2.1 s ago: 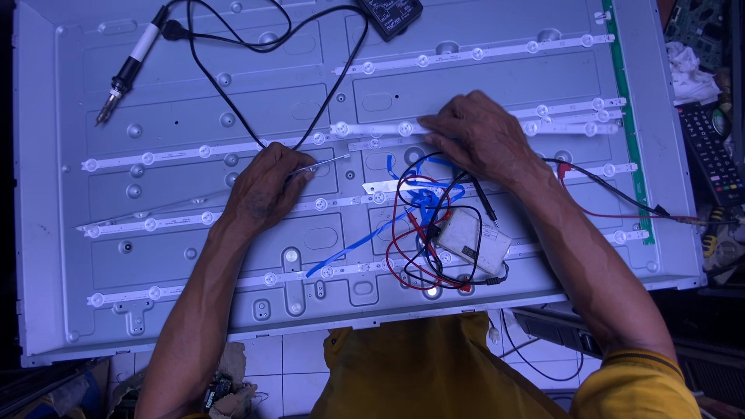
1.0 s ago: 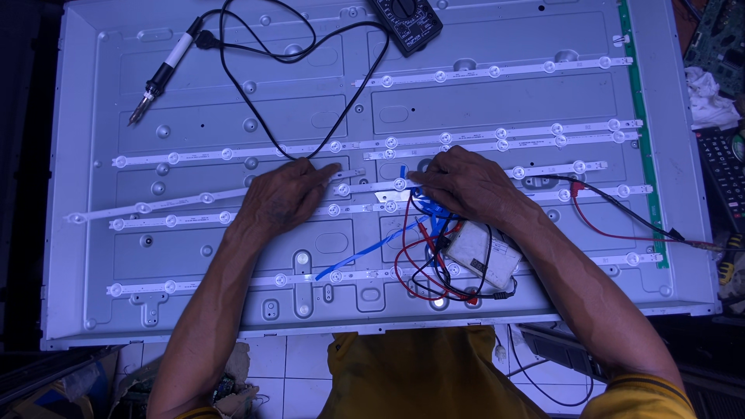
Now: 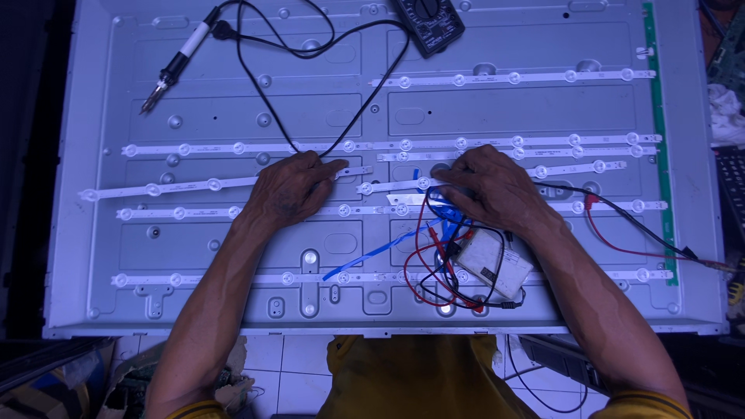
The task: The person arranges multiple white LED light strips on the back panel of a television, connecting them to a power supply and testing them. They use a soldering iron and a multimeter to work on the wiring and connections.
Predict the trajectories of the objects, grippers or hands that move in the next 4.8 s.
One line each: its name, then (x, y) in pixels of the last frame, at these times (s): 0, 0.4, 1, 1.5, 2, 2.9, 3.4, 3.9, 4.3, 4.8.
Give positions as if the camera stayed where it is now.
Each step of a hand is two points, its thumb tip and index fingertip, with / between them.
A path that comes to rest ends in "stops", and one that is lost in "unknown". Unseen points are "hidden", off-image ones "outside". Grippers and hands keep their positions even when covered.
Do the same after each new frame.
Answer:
long white LED strip: (226, 184) (236, 184) (243, 182) (248, 185) (252, 185) (254, 184) (255, 183) (254, 183) (260, 185) (260, 185)
white LED strip with blue backing: (492, 177) (485, 187) stops
left hand: (328, 175)/(344, 166) (330, 177)/(344, 168) (335, 175)/(351, 166) (338, 181)/(354, 171) (343, 184)/(358, 173) (344, 181)/(358, 172) (346, 181)/(362, 168) stops
right hand: (445, 191)/(437, 176) (438, 192)/(431, 174) (470, 168)/(457, 152) (475, 156)/(467, 145) (452, 172)/(453, 166) (449, 171)/(448, 168) (448, 174)/(446, 168) (460, 164)/(456, 153) stops

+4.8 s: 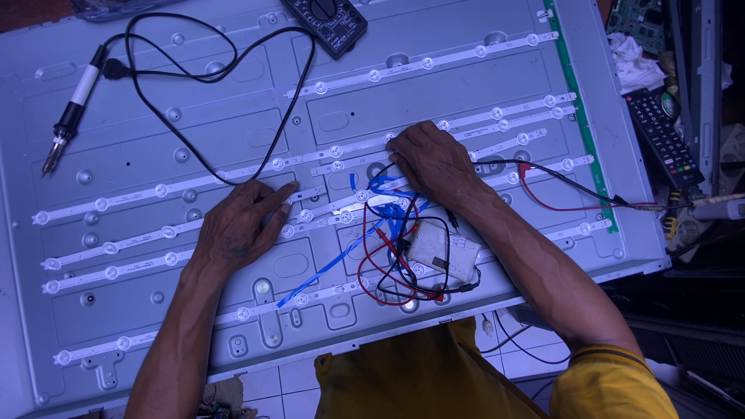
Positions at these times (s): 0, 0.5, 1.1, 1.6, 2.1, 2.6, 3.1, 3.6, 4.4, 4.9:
long white LED strip: (184, 228) (178, 231) (175, 231) (177, 229) (179, 233) (182, 231) (184, 241) (190, 237) (172, 233) (160, 228)
white LED strip: (447, 141) (443, 139) (417, 32) (478, 53) (431, 121) (429, 123) (428, 131) (439, 100) (431, 97) (431, 97)
left hand: (282, 204)/(297, 186) (282, 205)/(291, 192) (278, 210)/(289, 186) (279, 210)/(291, 187) (282, 206)/(294, 189) (282, 206)/(295, 189) (284, 212)/(288, 201) (283, 204)/(295, 186) (274, 196)/(289, 175) (273, 200)/(287, 176)
right hand: (393, 155)/(389, 148) (393, 156)/(388, 149) (431, 74)/(413, 47) (483, 59)/(524, 19) (420, 136)/(421, 102) (403, 138)/(397, 126) (404, 131)/(405, 128) (416, 105)/(409, 102) (381, 190)/(381, 173) (354, 219)/(348, 208)

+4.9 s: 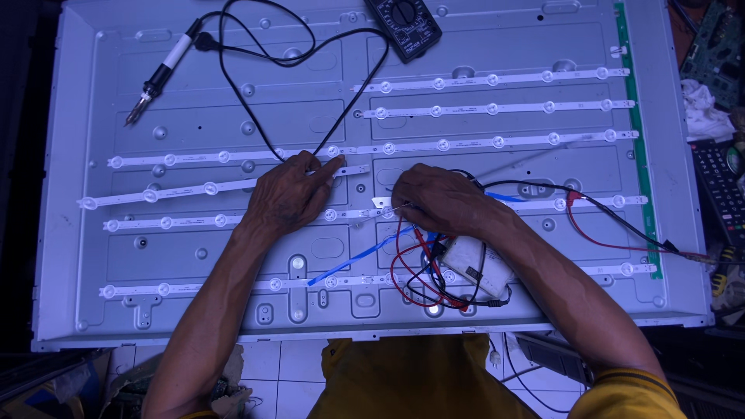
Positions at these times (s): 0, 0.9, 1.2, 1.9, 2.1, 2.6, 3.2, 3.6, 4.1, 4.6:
long white LED strip: (225, 186) (223, 137) (212, 140) (207, 142) (215, 142) (236, 145) (237, 118) stops
white LED strip with blue backing: (463, 178) (560, 141) (509, 158) (523, 172) (525, 171) (524, 170) (525, 171) (525, 171) (522, 169) (505, 170)
left hand: (327, 181)/(344, 161) (340, 150)/(350, 130) (346, 157)/(350, 128) (345, 150)/(336, 117) (340, 141)/(334, 113) (337, 134)/(333, 121) (331, 128)/(337, 121) (332, 127)/(340, 122) (334, 124)/(339, 113) (374, 161)/(383, 163)
right hand: (398, 214)/(394, 202) (444, 128)/(433, 116) (424, 146)/(430, 117) (436, 151)/(445, 117) (435, 149)/(444, 114) (431, 147)/(444, 115) (433, 147)/(445, 115) (434, 148)/(446, 116) (432, 149)/(443, 117) (414, 166)/(405, 135)

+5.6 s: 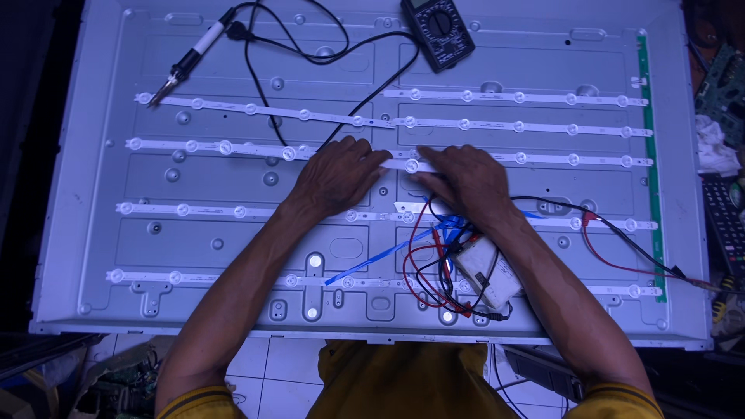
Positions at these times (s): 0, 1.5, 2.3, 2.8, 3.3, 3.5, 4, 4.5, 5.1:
white LED strip with blue backing: (349, 159) (317, 143) (353, 170) (347, 178) (337, 171) (336, 169) (340, 169) (360, 189) (353, 208)
metal cutter blade: (423, 208) (423, 208) (418, 208) (413, 206) (411, 184) (409, 193) (438, 191) (529, 138) (486, 169)
left hand: (381, 171)/(384, 157) (347, 148)/(350, 135) (375, 176)/(380, 164) (374, 179)/(381, 169) (364, 167)/(370, 156) (364, 165)/(370, 155) (376, 171)/(377, 150) (382, 179)/(381, 191) (431, 188)/(443, 173)
right hand: (421, 175)/(420, 152) (478, 146)/(487, 109) (409, 211)/(411, 202) (402, 206)/(404, 203) (402, 186)/(403, 179) (409, 194)/(411, 187) (447, 252)/(438, 217) (519, 155)/(532, 121) (471, 166)/(468, 153)

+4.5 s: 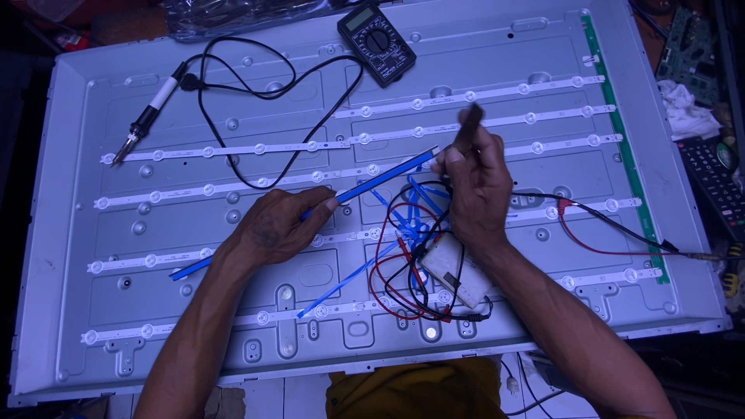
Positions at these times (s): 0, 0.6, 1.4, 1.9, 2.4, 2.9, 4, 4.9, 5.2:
white LED strip with blue backing: (309, 214) (299, 234) (278, 234) (288, 229) (285, 235) (283, 236) (285, 230) stops
metal cutter blade: (464, 135) (432, 174) (409, 204) (415, 193) (410, 194) (410, 189) (417, 199) (421, 174) (422, 171)
left hand: (328, 201)/(334, 213) (375, 202)/(388, 185) (355, 196)/(371, 176) (367, 181)/(384, 160) (366, 180)/(383, 159) (377, 176)/(393, 152) (382, 181)/(401, 152) (363, 160)/(381, 134) (362, 160)/(380, 136)
right hand: (456, 153)/(463, 118) (413, 172)/(411, 161) (404, 194)/(394, 179) (408, 183)/(396, 167) (403, 181)/(394, 167) (414, 173)/(405, 157) (410, 169)/(396, 175) (424, 168)/(421, 137) (417, 172)/(416, 148)

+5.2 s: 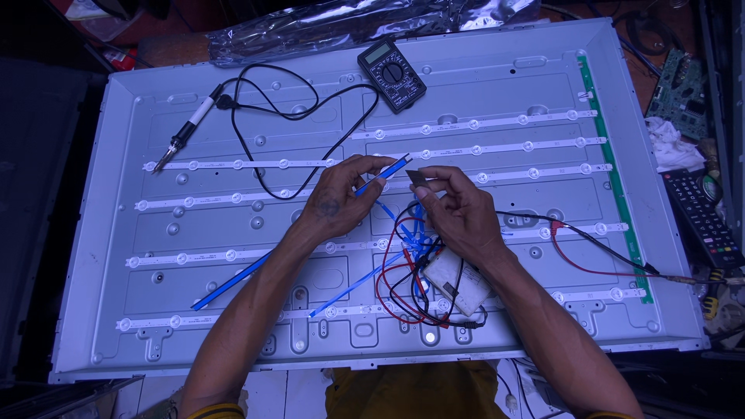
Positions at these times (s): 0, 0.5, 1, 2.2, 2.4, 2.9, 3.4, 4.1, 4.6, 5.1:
white LED strip with blue backing: (305, 230) (303, 232) (312, 238) (325, 245) (325, 244) (326, 242) (314, 243) (281, 244) (308, 225) (308, 222)
metal cutter blade: (428, 190) (430, 185) (452, 169) (458, 169) (458, 167) (462, 168) (450, 170) (418, 223) (444, 192) (428, 187)
left hand: (377, 177)/(394, 157) (375, 178)/(393, 158) (385, 182)/(398, 161) (394, 181)/(406, 159) (394, 182)/(407, 160) (397, 185)/(410, 162) (393, 185)/(411, 164) (391, 196)/(410, 178) (384, 180)/(400, 162) (390, 167)/(399, 159)
right hand: (424, 190)/(425, 169) (433, 201)/(414, 164) (425, 176)/(426, 164) (433, 165)/(438, 157) (433, 165)/(437, 158) (438, 165)/(441, 157) (431, 172)/(433, 160) (424, 213)/(408, 212) (441, 202)/(429, 189) (413, 238)/(419, 171)

